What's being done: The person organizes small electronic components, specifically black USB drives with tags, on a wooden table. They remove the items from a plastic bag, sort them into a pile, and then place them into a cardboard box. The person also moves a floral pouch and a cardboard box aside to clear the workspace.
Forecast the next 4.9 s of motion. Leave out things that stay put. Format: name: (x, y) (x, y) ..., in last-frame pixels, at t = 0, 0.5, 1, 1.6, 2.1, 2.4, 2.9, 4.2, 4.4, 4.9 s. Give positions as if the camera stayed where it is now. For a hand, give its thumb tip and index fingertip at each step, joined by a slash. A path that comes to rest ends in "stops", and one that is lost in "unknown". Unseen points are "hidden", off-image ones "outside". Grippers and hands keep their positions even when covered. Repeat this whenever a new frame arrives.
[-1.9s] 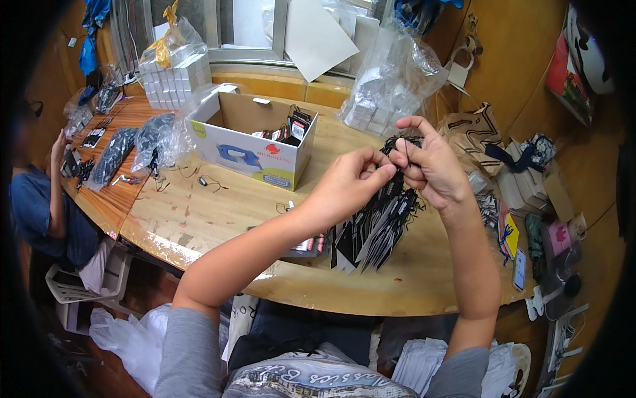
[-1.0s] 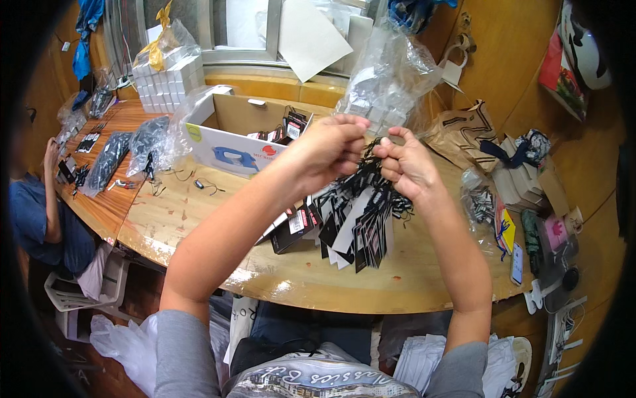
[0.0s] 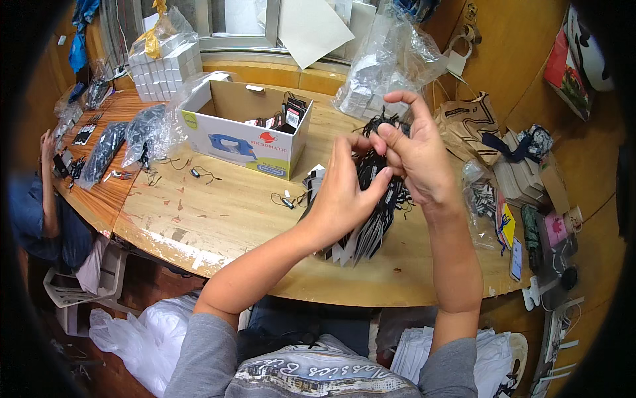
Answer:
large bundle of black hang tags: (366, 214) (371, 210) (362, 216) (352, 223) (358, 221) (356, 222) (351, 230) (338, 245) (318, 242) (226, 175)
left hand: (385, 169)/(368, 152) (408, 162)/(394, 168) (409, 187)/(401, 161) (394, 174)/(395, 181) (399, 169)/(395, 181) (393, 160)/(384, 178) (407, 191)/(399, 202) (401, 216)/(405, 213) (382, 196)/(377, 202) (208, 95)/(213, 125)
right hand: (383, 128)/(387, 100) (410, 118)/(415, 82) (383, 126)/(395, 88) (393, 107)/(416, 83) (385, 105)/(395, 82) (402, 118)/(402, 112) (398, 215)/(358, 164) (421, 197)/(425, 196) (395, 178)/(399, 172) (285, 75)/(276, 73)

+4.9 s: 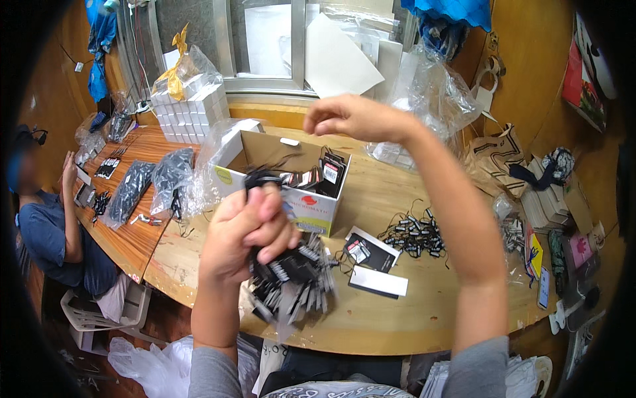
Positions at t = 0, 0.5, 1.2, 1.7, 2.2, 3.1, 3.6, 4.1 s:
large bundle of black hang tags: (286, 271) (243, 240) (245, 228) (248, 230) (248, 230) (240, 227) (242, 225) (235, 202)
black barcode hang tags with strings: (332, 170) (332, 170) (332, 170) (335, 178) (330, 170) (202, 170) hidden hidden
left hand: (257, 182)/(267, 216) (174, 167)/(186, 197) (205, 168)/(213, 197) (217, 158)/(225, 186) (223, 151)/(234, 174) (232, 151)/(255, 163) (231, 156)/(248, 176) (180, 169)/(189, 201)
right hand: (326, 136)/(316, 133) (331, 149)/(325, 146) (350, 151)/(341, 154) (365, 166)/(361, 167) (370, 118)/(371, 118) (289, 106)/(308, 79) (243, 138)/(241, 135) (277, 187)/(283, 184)

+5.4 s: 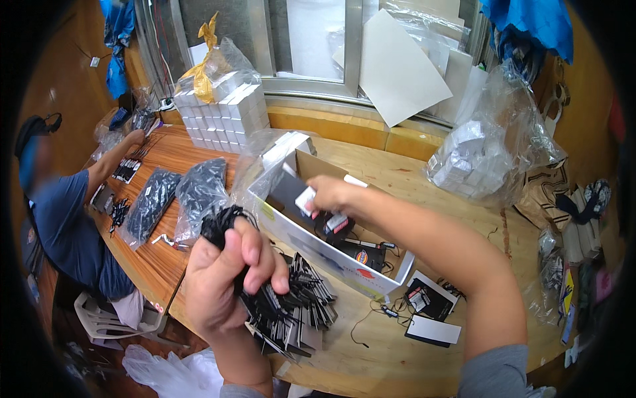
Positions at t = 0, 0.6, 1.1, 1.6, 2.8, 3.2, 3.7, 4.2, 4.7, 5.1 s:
large bundle of black hang tags: (278, 297) (303, 296) (323, 315) (336, 325) (326, 320) (322, 324) (335, 294) (326, 301) (326, 311) (322, 311)
small stack of black barcode hang tags: (310, 202) (371, 52) (400, 16) outside (371, 363) hidden hidden hidden hidden hidden
black Dickies logo hang tags: (364, 256) (364, 256) (364, 256) (364, 256) (364, 256) (364, 256) (351, 261) (334, 186) (393, 99) (398, 97)
left hand: (228, 224)/(250, 257) (276, 202)/(295, 211) (327, 229)/(333, 251) (351, 241)/(350, 259) (273, 237)/(269, 261) (228, 369)/(249, 376) (275, 350)/(284, 349) (266, 292)/(277, 305) (312, 217)/(314, 234) (322, 213)/(327, 227)
right hand: (306, 208)/(303, 200) (353, 37)/(343, 31) (374, 1)/outside outside (385, 375)/(377, 373) (393, 191)/(381, 191) (346, 259)/(343, 242) (337, 188)/(332, 176) (380, 97)/(377, 78) (382, 70)/(381, 60)

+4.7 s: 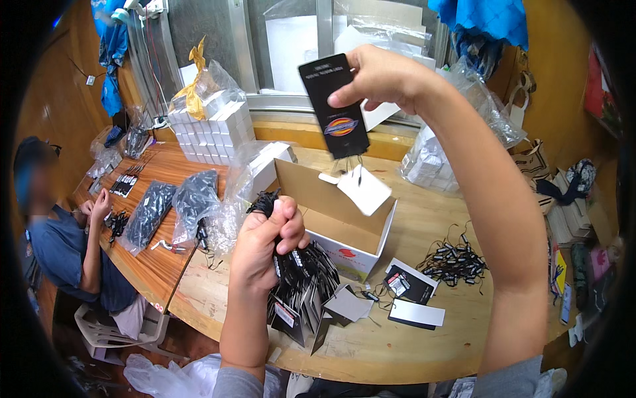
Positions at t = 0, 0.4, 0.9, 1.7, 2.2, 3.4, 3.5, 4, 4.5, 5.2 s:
large bundle of black hang tags: (300, 279) (300, 285) (315, 286) (320, 279) (294, 281) (274, 292) (283, 292) (303, 299) (311, 300) (317, 288)
open white cardboard box: (330, 217) (330, 217) (330, 217) (330, 217) (330, 217) (352, 154) (350, 169) (334, 180) stops
black Dickies logo hang tags: (334, 105) (316, 103) (276, 37) (387, 111) hidden hidden hidden hidden hidden hidden
black Dickies hang tag with white card: (409, 283) (409, 283) (409, 283) (409, 283) (409, 283) (409, 283) (409, 283) (404, 280) (419, 252) (404, 311)
white and black hang tag: (416, 314) (416, 314) (416, 314) (416, 314) (416, 314) (416, 314) (416, 314) (416, 314) (416, 314) (399, 326)
left hand: (284, 201)/(287, 214) (293, 199)/(298, 211) (303, 199)/(317, 198) (303, 202)/(313, 188) (252, 202)/(247, 212) (192, 221)/(194, 240) (200, 220)/(202, 238) (249, 225)/(249, 235) (270, 226)/(269, 234) (279, 203)/(286, 221)
right hand: (334, 105)/(333, 90) (324, 86)/(328, 77) (293, 27)/(304, 23) (386, 116)/(384, 88) (406, 252)/(394, 231) (396, 149)/(395, 135) (378, 158)/(379, 147) (415, 287)/(420, 273) (430, 245)/(427, 235) (413, 324)/(418, 300)

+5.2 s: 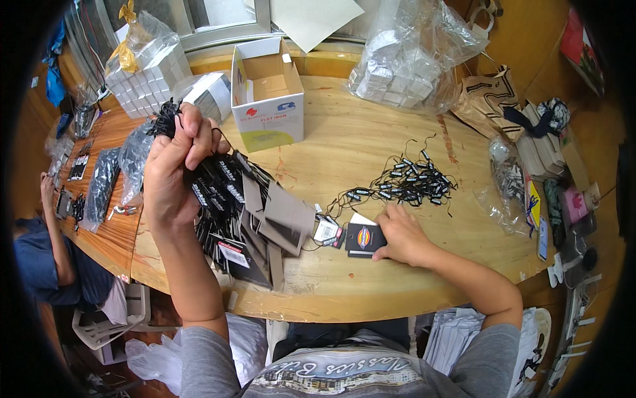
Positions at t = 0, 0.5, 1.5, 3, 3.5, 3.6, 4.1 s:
large bundle of black hang tags: (238, 209) (229, 200) (248, 206) (340, 268) (336, 256) (332, 254) (379, 237)
black Dickies hang tag with white card: (366, 236) (406, 177) (275, 171) hidden hidden hidden hidden
white and black hang tag: (362, 254) (417, 189) hidden (266, 304) stops
left hand: (180, 112)/(191, 131) (181, 106)/(187, 119) (201, 99)/(217, 107) (379, 103)/(346, 134) (387, 78)/(356, 96) (369, 75)/(344, 91) (293, 262)/(281, 182)
right hand: (379, 250)/(380, 222) (421, 187)/(407, 165) (358, 155)/(365, 138) (308, 194)/(305, 216) (324, 146)/(319, 187) (328, 143)/(323, 187) (415, 111)/(389, 159)

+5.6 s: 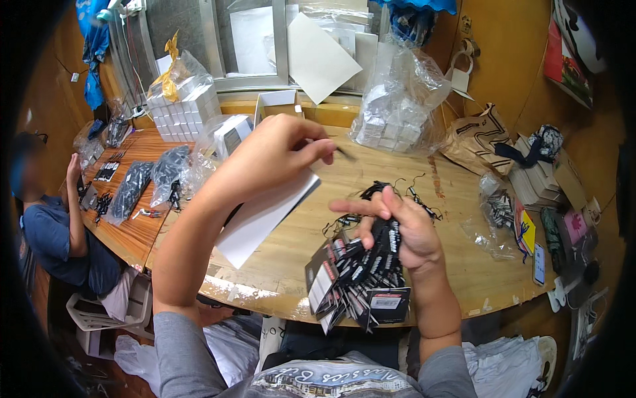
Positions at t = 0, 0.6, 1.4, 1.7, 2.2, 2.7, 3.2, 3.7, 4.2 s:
large bundle of black hang tags: (366, 267) (370, 229) (356, 227) (356, 224) (348, 244) (349, 240) (378, 254) (342, 244) (348, 236)
white and black hang tag: (266, 219) (264, 273) (279, 268) hidden hidden hidden hidden hidden hidden
left hand: (328, 149)/(319, 159) (314, 216)/(307, 221) (318, 208)/(311, 213) (349, 215)/(332, 166) (380, 219)/(377, 179) (372, 228)/(370, 191) (374, 190)/(371, 207) (300, 165)/(297, 201) (301, 170)/(300, 202)
right hand: (393, 182)/(391, 214) (420, 157)/(408, 181) (401, 153)/(390, 175) (366, 160)/(365, 188) (343, 167)/(343, 182) (350, 130)/(349, 121) (344, 132)/(358, 106) (487, 222)/(488, 221) (494, 240)/(495, 234)

